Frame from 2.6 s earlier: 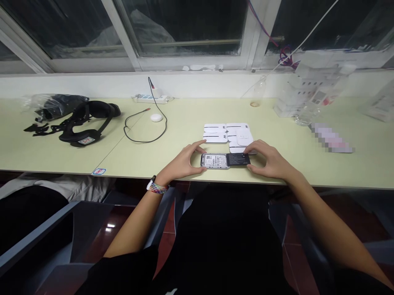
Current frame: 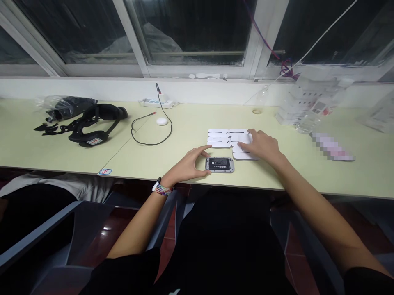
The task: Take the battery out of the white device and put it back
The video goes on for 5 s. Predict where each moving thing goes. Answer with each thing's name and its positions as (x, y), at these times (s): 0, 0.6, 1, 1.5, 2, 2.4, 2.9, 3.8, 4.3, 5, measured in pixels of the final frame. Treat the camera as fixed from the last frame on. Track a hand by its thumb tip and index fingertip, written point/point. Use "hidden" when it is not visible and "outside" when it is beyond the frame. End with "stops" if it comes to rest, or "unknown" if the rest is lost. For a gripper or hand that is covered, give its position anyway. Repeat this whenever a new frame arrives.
white pocket device with black stripe: (220, 166) (219, 166) (219, 166) (219, 167) (219, 164) (219, 164) (219, 161) (221, 160) (222, 134) (218, 126)
white back cover with blue sticker: (245, 139) (221, 156) (219, 164) (219, 165) (219, 162) (219, 162) (219, 162) hidden hidden hidden
left hand: (209, 171)/(212, 146) (209, 172)/(211, 144) (210, 172)/(215, 150) (212, 172)/(213, 161) (212, 168)/(212, 161) (210, 164)/(218, 159) (211, 163)/(218, 154) (211, 163)/(215, 145) (219, 142)/(230, 129) (220, 126)/(225, 124)
right hand: (239, 141)/(248, 133) (231, 156)/(217, 155) (224, 171)/(212, 167) (220, 173)/(208, 167) (230, 166)/(221, 148) (230, 166)/(229, 138) (229, 165)/(220, 159) (230, 161)/(224, 153) (238, 141)/(237, 127) (239, 146)/(236, 139)

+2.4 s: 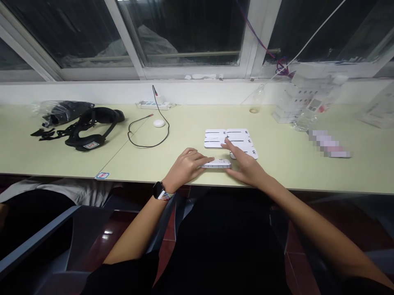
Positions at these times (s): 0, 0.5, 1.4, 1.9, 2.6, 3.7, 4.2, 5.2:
white pocket device with black stripe: (217, 165) (216, 161) (218, 161) (220, 134) (216, 126) (216, 132) stops
white pocket device with black stripe: (215, 133) (215, 133) (215, 133) (215, 133) (215, 133) (216, 141) stops
white pocket device with black stripe: (215, 143) (215, 143) (215, 143) (215, 143) (215, 143) (217, 153) stops
left hand: (207, 165)/(215, 159) (209, 164)/(215, 155) (208, 164)/(212, 146) (217, 142)/(227, 129) (217, 126)/(222, 124) (224, 143)/(227, 136) (224, 143)/(227, 136) (198, 137)/(199, 131)
right hand: (228, 166)/(225, 139) (227, 166)/(217, 160) (227, 161)/(221, 154) (235, 141)/(233, 127) (236, 146)/(233, 139) (235, 141)/(232, 136) (235, 142)/(232, 137) (256, 137)/(254, 133)

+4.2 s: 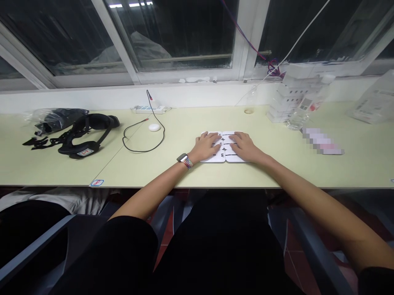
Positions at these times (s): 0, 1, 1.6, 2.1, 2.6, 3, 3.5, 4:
left hand: (220, 145)/(223, 138) (194, 140)/(195, 134) stops
right hand: (231, 143)/(228, 138) (251, 138)/(250, 133) stops

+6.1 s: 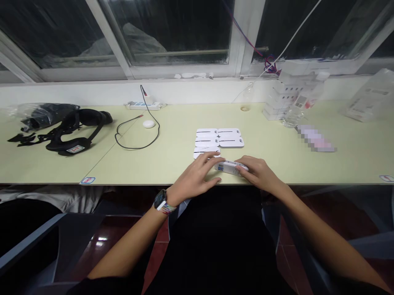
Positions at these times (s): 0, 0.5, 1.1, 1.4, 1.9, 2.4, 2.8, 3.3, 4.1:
white pocket device with black stripe: (232, 168) (225, 174) stops
white back cover with blue sticker: (231, 170) (225, 172) (224, 172) (224, 172) (224, 172) (224, 171) (225, 170) (228, 129) (210, 141)
left hand: (220, 178)/(226, 161) (223, 181)/(227, 163) (222, 181)/(227, 159) (221, 181)/(227, 157) (222, 181)/(226, 159) (222, 181)/(226, 159) (223, 181)/(225, 158) (223, 180)/(221, 149) (223, 180)/(222, 156)
right hand: (237, 166)/(233, 169) (241, 176)/(228, 172) (242, 179)/(229, 177) unknown

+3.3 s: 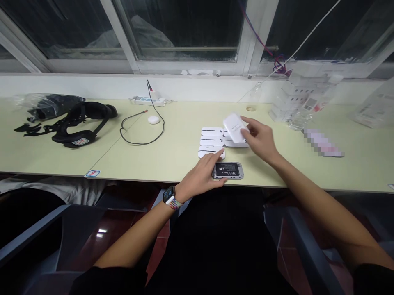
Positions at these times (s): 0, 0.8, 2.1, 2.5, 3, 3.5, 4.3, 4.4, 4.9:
black rectangular battery: (227, 170) (227, 170) hidden (225, 168) (236, 165) (252, 169) stops
white back cover with blue sticker: (235, 129) (215, 140) stops
left hand: (227, 179)/(227, 149) (227, 180)/(227, 156) (222, 180)/(222, 149) (222, 180)/(219, 145) (222, 180)/(222, 147) (220, 179)/(223, 150) stops
right hand: (242, 131)/(236, 124) (240, 165)/(236, 166) (222, 171)/(223, 172) (221, 171)/(219, 172) (234, 169)/(230, 164) (262, 175)/(265, 170) (261, 176)/(258, 163) stops

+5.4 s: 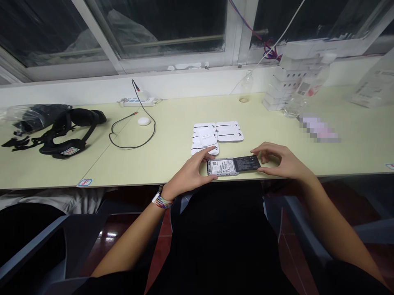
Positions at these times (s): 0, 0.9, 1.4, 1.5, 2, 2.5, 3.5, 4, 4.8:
black rectangular battery: (247, 163) (227, 161) (222, 168) (220, 168) (222, 167) (223, 167) hidden hidden hidden
white back cover with blue sticker: (207, 136) (207, 136) (207, 136) (207, 136) (207, 137) (226, 127) (223, 167) (224, 167) (227, 163)
left hand: (216, 177)/(216, 147) (218, 177)/(218, 150) (219, 176)/(217, 148) (219, 177)/(217, 148) (218, 177)/(214, 151) (217, 177)/(210, 159) (217, 177)/(218, 164) (217, 175)/(220, 167) (214, 170)/(222, 157)
right hand: (256, 168)/(252, 155) (221, 168)/(217, 160) (220, 174)/(210, 169) (221, 177)/(211, 171) (202, 140)/(208, 130) (232, 132)/(225, 133) (231, 173)/(220, 163) (234, 174)/(225, 153) (243, 167)/(231, 160)

